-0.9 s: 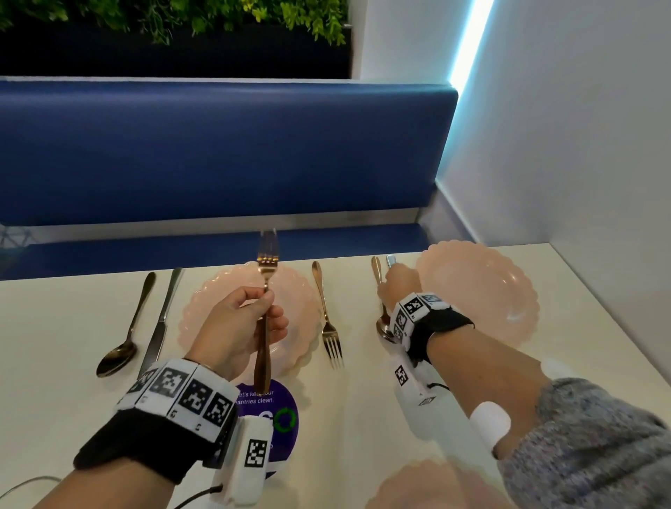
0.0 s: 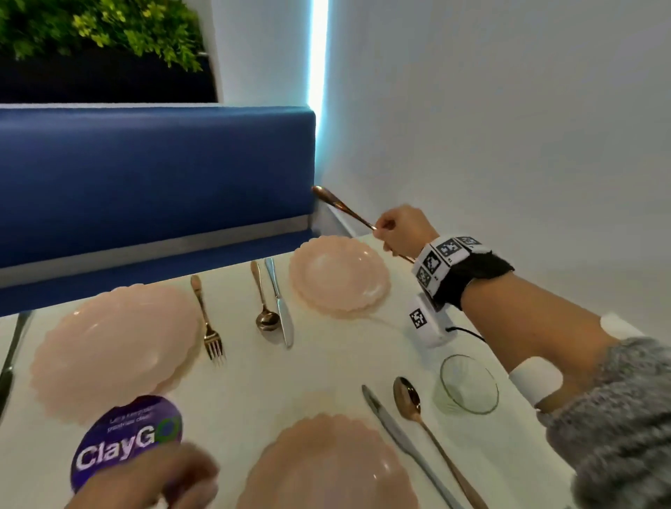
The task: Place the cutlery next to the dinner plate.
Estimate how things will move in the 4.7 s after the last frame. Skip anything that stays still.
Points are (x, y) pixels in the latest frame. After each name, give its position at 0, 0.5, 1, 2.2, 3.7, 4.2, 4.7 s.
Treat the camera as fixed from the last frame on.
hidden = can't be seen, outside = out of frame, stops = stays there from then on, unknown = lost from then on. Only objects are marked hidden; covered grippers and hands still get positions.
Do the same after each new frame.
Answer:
silver table knife: (279, 300) (279, 300) (279, 300) hidden hidden (273, 284) (273, 284)

